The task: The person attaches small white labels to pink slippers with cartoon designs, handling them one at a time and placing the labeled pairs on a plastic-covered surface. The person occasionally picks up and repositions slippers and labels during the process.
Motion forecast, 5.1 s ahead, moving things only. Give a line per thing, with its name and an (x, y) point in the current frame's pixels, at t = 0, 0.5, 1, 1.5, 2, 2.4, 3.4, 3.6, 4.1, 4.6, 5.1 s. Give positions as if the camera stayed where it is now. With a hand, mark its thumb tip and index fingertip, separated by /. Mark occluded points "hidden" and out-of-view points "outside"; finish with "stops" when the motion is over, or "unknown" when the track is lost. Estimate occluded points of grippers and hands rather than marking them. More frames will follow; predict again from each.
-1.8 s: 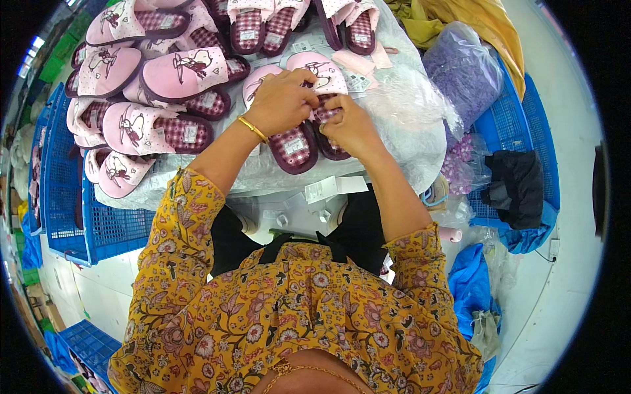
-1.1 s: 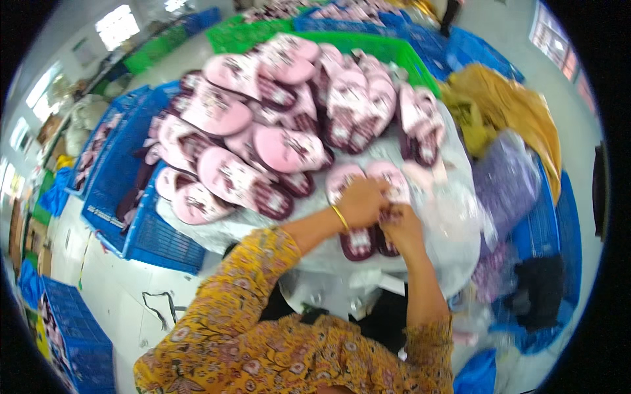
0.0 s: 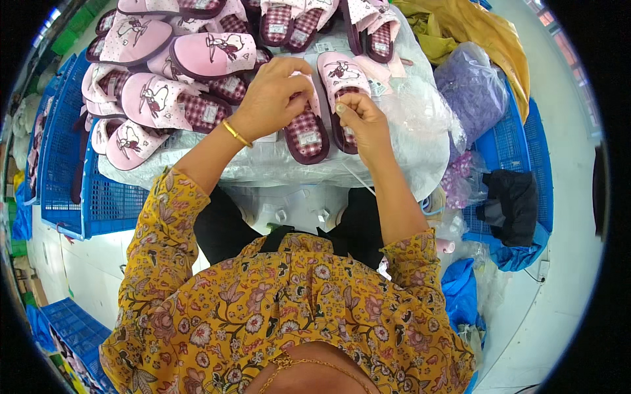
bunch of paper tags on a string: (355, 176) (339, 174) (336, 173) (332, 173) (328, 173) (333, 172) (326, 172) (323, 170) (347, 149) (341, 141) (340, 142)
left hand: (304, 98)/(308, 93) (299, 111)/(316, 102) (300, 112)/(317, 102) (312, 105)/(317, 98) (309, 103)/(314, 98) (304, 97)/(311, 92) (321, 70)/(321, 73) (322, 82)/(319, 81) (323, 97)/(324, 96) (331, 114)/(338, 110) (337, 116)/(339, 110)
right hand: (336, 108)/(336, 104) (323, 125)/(329, 108) (325, 121)/(333, 107) (321, 115)/(328, 101) (320, 114)/(331, 99) (335, 156)/(344, 136) (333, 162)/(341, 152) (331, 159)/(337, 151) (354, 129)/(359, 123) (351, 120)/(352, 112) (352, 120)/(351, 112)

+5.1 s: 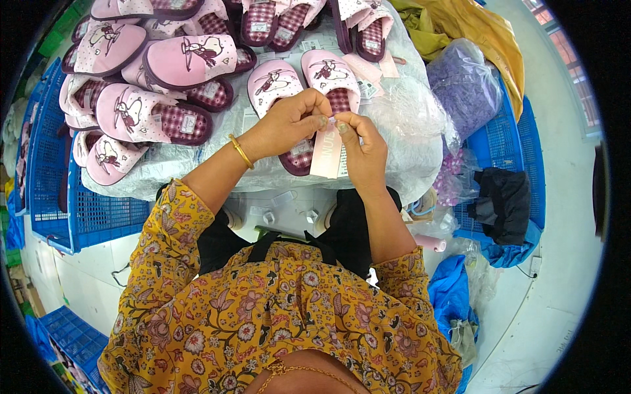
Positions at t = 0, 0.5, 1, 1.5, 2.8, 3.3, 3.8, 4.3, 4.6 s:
pink cartoon slipper with plaid insole: (345, 18) (345, 18) (345, 18) (345, 18) (345, 14) (357, 43) (272, 120) (270, 125) (270, 125)
pink cartoon slipper with plaid insole: (373, 30) (373, 30) (373, 30) (373, 30) (370, 26) (403, 47) (321, 110) stops
left hand: (325, 122)/(326, 116) (325, 126)/(327, 119) (323, 129)/(325, 123) (249, 103)/(247, 99) (249, 122)/(247, 117) (255, 118)/(250, 109) (242, 103)/(236, 92) (235, 107)/(234, 96) (236, 106)/(235, 96)
right hand: (341, 126)/(340, 118) (337, 131)/(335, 123) (332, 135)/(333, 131) (306, 120)/(324, 81) (361, 26)/(372, 9) (389, 37)/(387, 25) (302, 107)/(309, 84) (362, 74)/(367, 66) (363, 68)/(367, 70)

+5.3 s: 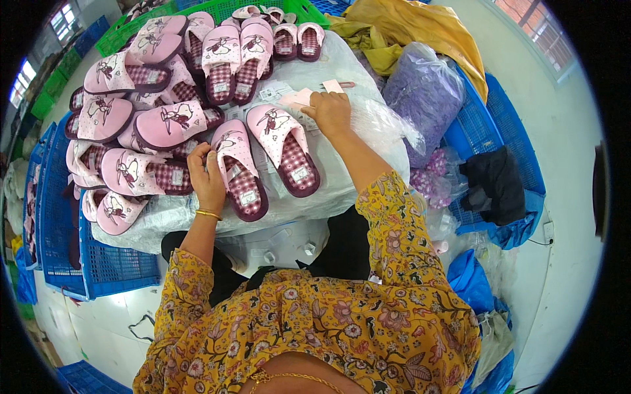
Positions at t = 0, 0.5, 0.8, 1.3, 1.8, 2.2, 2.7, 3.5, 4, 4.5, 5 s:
pale pink card tag: (302, 99) (299, 102) (297, 102) (312, 105) (319, 96) (351, 96) (364, 116) (343, 155) (341, 169) (335, 198) (313, 234)
thin clear plastic tag string: hidden hidden hidden hidden hidden hidden hidden (356, 214) (357, 223) (357, 228) (347, 244)
left hand: (212, 154)/(208, 147) (214, 149)/(206, 138) (279, 112)/(279, 100) (300, 101)/(299, 97) (315, 103)/(310, 112) (348, 102)/(345, 108) (358, 122)/(357, 126) (341, 174)/(342, 179) (344, 188)/(346, 187) (337, 205)/(345, 199) (325, 215)/(322, 215)
right hand: (304, 105)/(315, 105) (306, 109)/(313, 106) (299, 107)/(310, 103) (325, 118)/(325, 113) (353, 146)/(355, 136) (338, 141)/(336, 138) (302, 238)/(297, 233) (358, 191)/(363, 177) (355, 195)/(357, 185) (354, 202)/(356, 196) (334, 222)/(335, 216)

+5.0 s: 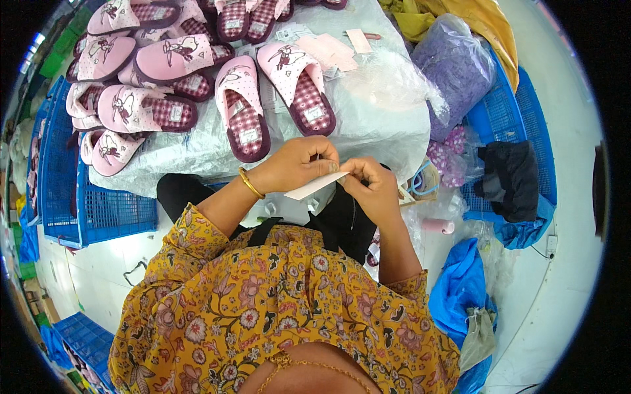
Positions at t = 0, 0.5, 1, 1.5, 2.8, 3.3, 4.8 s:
pink cartoon slipper with plaid insole: (242, 108) (242, 108) (245, 102) (277, 89) stops
thin clear plastic tag string: (353, 202) (325, 162) (325, 146) (333, 141) hidden hidden hidden
long white barcode label: hidden hidden hidden (246, 87) (248, 107) (243, 135) (248, 169)
left hand: (332, 166)/(330, 165) (310, 150)/(306, 142) (238, 83)/(242, 67) (247, 82)/(245, 65) (243, 152)/(240, 144) (241, 154)/(242, 144) (246, 152)/(249, 156)
right hand: (342, 175)/(344, 169) (328, 162)/(328, 158) (325, 144)/(326, 141) (331, 142)/(332, 140) (269, 110)/(270, 109) (251, 141)/(253, 133) (261, 146)/(263, 139)

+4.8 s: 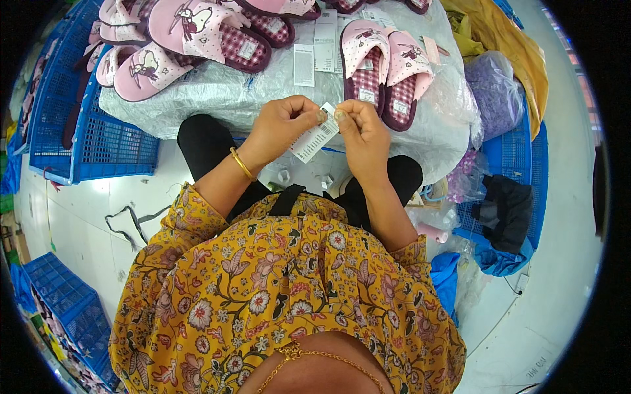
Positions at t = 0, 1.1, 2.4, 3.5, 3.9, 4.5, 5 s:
thin clear plastic tag string: hidden (334, 123) hidden (334, 115) (332, 88) (332, 95) (331, 116)
long white barcode label: (315, 135) (330, 125) (307, 152) (321, 118) (314, 118) (317, 125) (315, 131)
small white printed label: (304, 65) (304, 65) (303, 67) (320, 54) (328, 75) (332, 83) (320, 117)
left hand: (320, 118)/(318, 122) (325, 129)/(322, 125) (297, 56)/(288, 46) (306, 42)/(297, 42) (315, 76)/(312, 71) (321, 90)/(317, 84) (322, 108)/(321, 110)
right hand: (339, 116)/(341, 111) (335, 126)/(337, 113) (328, 146)/(332, 143) (335, 127)/(339, 122) (333, 97)/(340, 88) (331, 103)/(347, 83) (326, 129)/(337, 114)

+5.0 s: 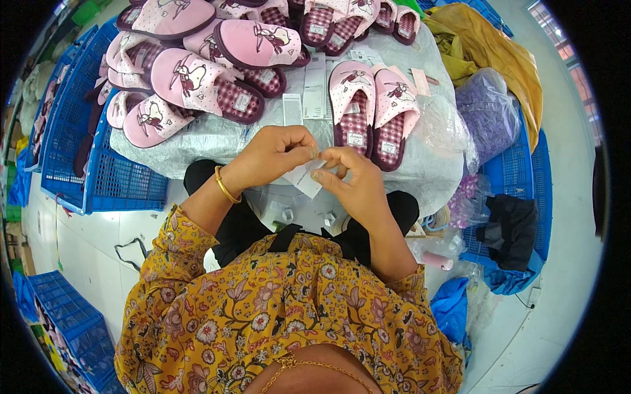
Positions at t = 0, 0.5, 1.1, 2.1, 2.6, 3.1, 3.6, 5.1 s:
pink cartoon slipper with plaid insole: (352, 109) (352, 109) (352, 109) (352, 109) (352, 109) (352, 109) (341, 110) (335, 110)
thin clear plastic tag string: (319, 164) (331, 163) (339, 155) (335, 152) (343, 172) (394, 149) (381, 133) (376, 130)
long white barcode label: (306, 178) (337, 190) (341, 190) (341, 190) (346, 196) (388, 188) (382, 190) (385, 193)
small white printed label: (307, 167) (313, 184) (310, 183) (315, 185) (324, 189) (370, 189) (363, 188) (360, 186)
white printed label: (314, 100) (314, 100) (315, 99) (327, 153) (335, 172) (376, 187) (368, 188) (367, 188)
left hand: (311, 156)/(310, 158) (314, 106)/(311, 94) (308, 83)/(305, 82) (321, 149)/(324, 144) (336, 162)/(333, 162) (383, 125)/(396, 122) (373, 113)/(377, 109) (369, 115)/(374, 115)
right hand: (316, 176)/(325, 160) (329, 166)/(332, 152) (339, 162)/(340, 149) (335, 155)/(337, 142) (344, 178)/(349, 165) (397, 145)/(397, 140) (379, 135)/(387, 126) (377, 137)/(384, 125)

